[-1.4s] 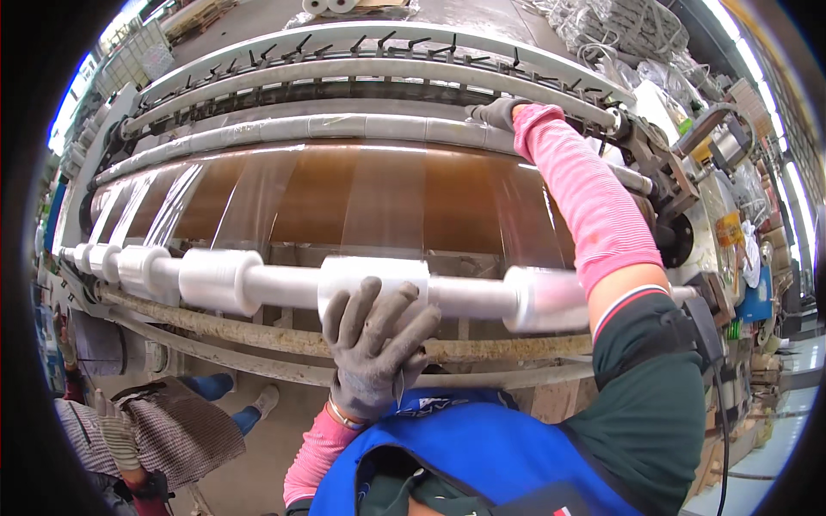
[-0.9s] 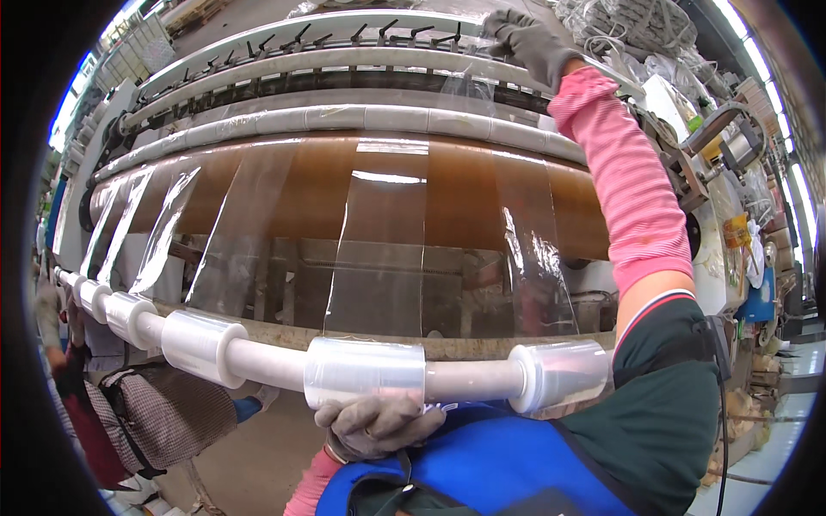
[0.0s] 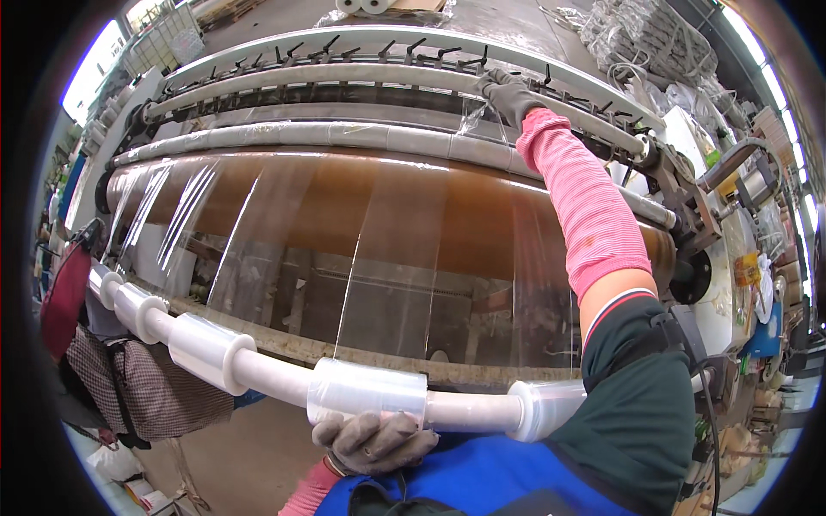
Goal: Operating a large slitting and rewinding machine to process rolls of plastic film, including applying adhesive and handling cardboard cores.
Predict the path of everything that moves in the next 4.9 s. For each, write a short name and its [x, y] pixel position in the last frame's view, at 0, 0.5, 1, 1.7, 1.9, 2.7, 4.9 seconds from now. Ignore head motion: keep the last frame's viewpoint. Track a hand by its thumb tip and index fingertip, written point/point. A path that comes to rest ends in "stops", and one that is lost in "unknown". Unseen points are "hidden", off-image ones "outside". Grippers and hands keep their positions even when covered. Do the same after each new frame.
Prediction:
shaft with plastic film rolls: [284, 381] [283, 376] [282, 377] [191, 357] stops
black cutter blade: hidden hidden hidden [171, 371] [182, 350] hidden hidden
left hand: [431, 448]/[433, 429] [430, 450]/[429, 426] [437, 442]/[442, 429] [167, 369]/[217, 318] [167, 350]/[214, 293] [397, 313]/[407, 310] [508, 364]/[507, 347]
right hand: [480, 81]/[480, 85] [475, 135]/[469, 135] [502, 113]/[498, 135] [323, 257]/[300, 236] [233, 410]/[228, 377] [499, 324]/[489, 313] [749, 315]/[748, 307]

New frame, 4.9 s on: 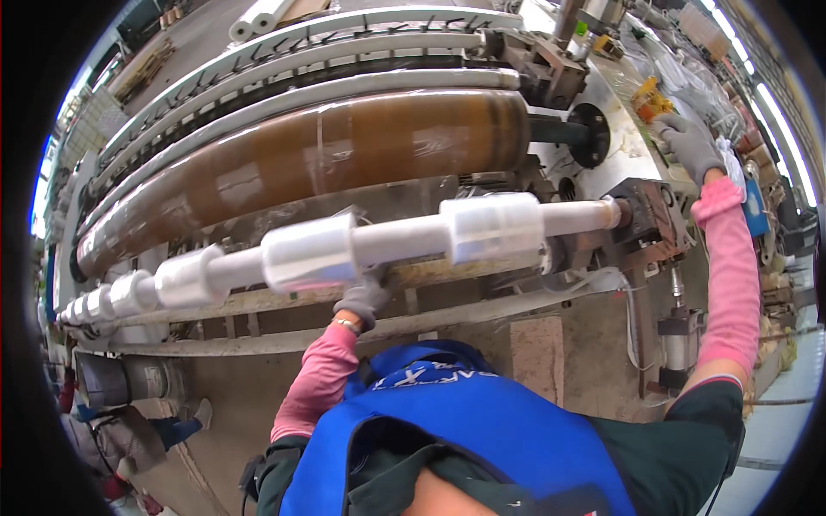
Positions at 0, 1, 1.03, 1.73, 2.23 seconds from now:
shaft with plastic film rolls: [310, 254] [180, 278] [177, 284] [167, 340] [170, 327]
left hand: [390, 282]/[386, 267] [300, 378]/[271, 344] [305, 371]/[269, 337] [329, 330]/[330, 300] [226, 373]/[203, 355]
right hand: [655, 129]/[651, 124] [504, 272]/[483, 212] [500, 271]/[479, 214] [483, 293]/[458, 247] [354, 334]/[309, 281]

